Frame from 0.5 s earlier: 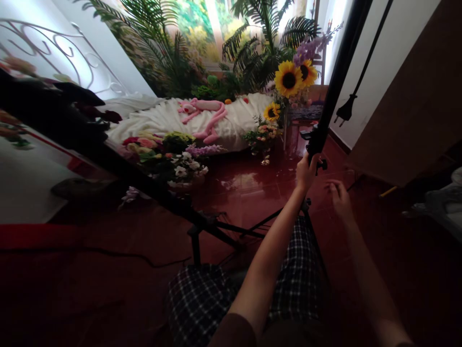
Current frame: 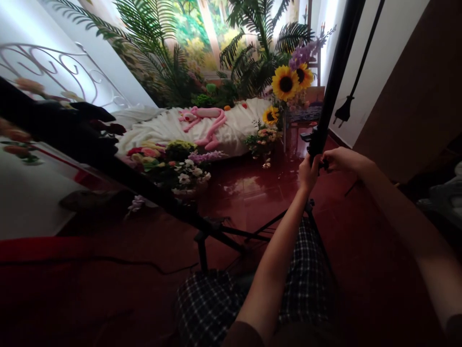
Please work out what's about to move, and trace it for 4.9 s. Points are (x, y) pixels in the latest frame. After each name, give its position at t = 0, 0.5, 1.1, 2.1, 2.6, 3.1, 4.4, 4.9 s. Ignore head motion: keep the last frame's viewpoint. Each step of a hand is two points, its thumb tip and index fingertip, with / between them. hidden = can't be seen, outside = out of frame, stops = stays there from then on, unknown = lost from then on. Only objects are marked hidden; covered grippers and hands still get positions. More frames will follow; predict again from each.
black light stand: (316, 147) (317, 146) (317, 147) (317, 146) (319, 147) (324, 142) (324, 145) (322, 147)
left hand: (318, 154)/(319, 156) (318, 154)/(320, 157) (318, 154)/(320, 156) (319, 154)/(320, 158) (319, 160)/(316, 157) (321, 142)/(319, 141) (326, 122)/(324, 131) (327, 152)/(321, 149)

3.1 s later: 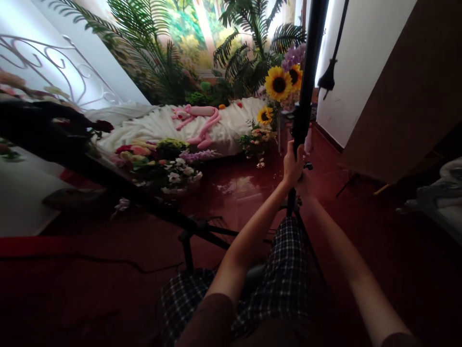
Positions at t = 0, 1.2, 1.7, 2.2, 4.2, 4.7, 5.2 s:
black light stand: (115, 183) (115, 183) (115, 183) (115, 183) (115, 183) (118, 192) (124, 192)
black light stand: (297, 145) (298, 147) (299, 149) (297, 151) hidden (250, 190) (250, 190)
left hand: (301, 144)/(302, 143) (303, 125)/(304, 133) (308, 153)/(303, 150) (307, 154)/(303, 151) (80, 193)/(102, 189) (109, 195)/(149, 194) (117, 190)/(150, 193)

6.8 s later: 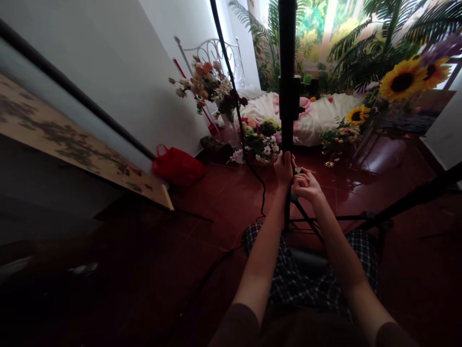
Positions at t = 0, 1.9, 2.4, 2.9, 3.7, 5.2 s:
left hand: (285, 150)/(292, 159) (270, 152)/(290, 153) (273, 155)/(286, 163) unknown
right hand: (300, 169)/(308, 180) (276, 153)/(284, 156) (276, 153)/(287, 158) (290, 165)/(296, 157) (299, 169)/(305, 172) (296, 170)/(305, 188)

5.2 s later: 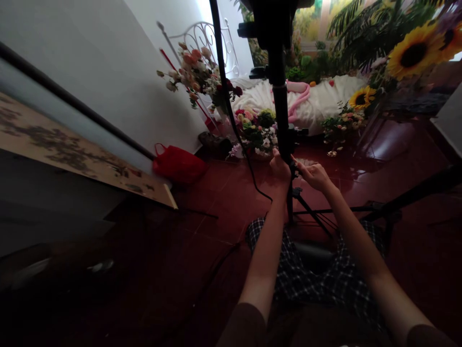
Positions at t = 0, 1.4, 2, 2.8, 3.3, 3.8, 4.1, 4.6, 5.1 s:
black light stand: (433, 183) (433, 183) outside outside outside outside outside stops
left hand: (271, 145)/(289, 159) (304, 203)/(295, 194) outside outside outside outside outside outside/(461, 151) outside
right hand: (296, 163)/(306, 181) (414, 232)/(412, 245) (460, 250)/(443, 261) (459, 153)/outside (449, 164)/(460, 178) outside/(456, 176) outside outside outside

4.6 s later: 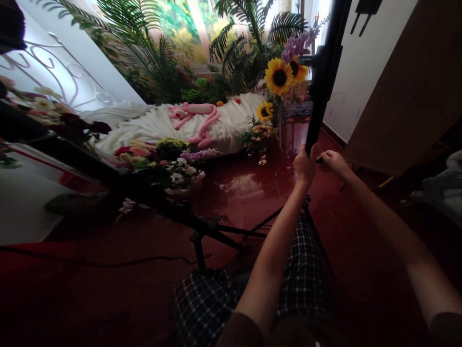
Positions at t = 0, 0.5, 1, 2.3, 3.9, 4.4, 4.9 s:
black light stand: (131, 185) (131, 185) (131, 185) (131, 185) (131, 185) (136, 194) (134, 191)
black light stand: (311, 143) (311, 142) (310, 148) (309, 149) (268, 180) stops
left hand: (315, 144)/(309, 145) (316, 143)/(310, 143) (320, 155)/(315, 156) (318, 155)/(310, 158) (55, 162)/(52, 163) (81, 173)/(132, 176) (89, 170)/(128, 180)
right hand: (317, 155)/(320, 159) (312, 94)/(337, 61) (307, 88)/(325, 70) (320, 153)/(318, 155) (282, 205)/(292, 210) (145, 173)/(155, 192) (130, 173)/(137, 186)

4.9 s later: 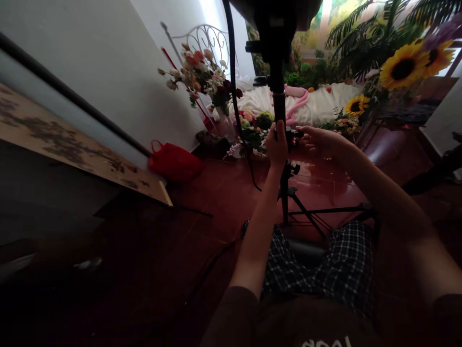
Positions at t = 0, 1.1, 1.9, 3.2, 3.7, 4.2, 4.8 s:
right hand: (293, 129)/(294, 139) (271, 113)/(273, 112) (270, 1)/(253, 22) (290, 131)/(299, 143) (294, 130)/(303, 142) (302, 134)/(300, 149) (295, 169)/(303, 175)

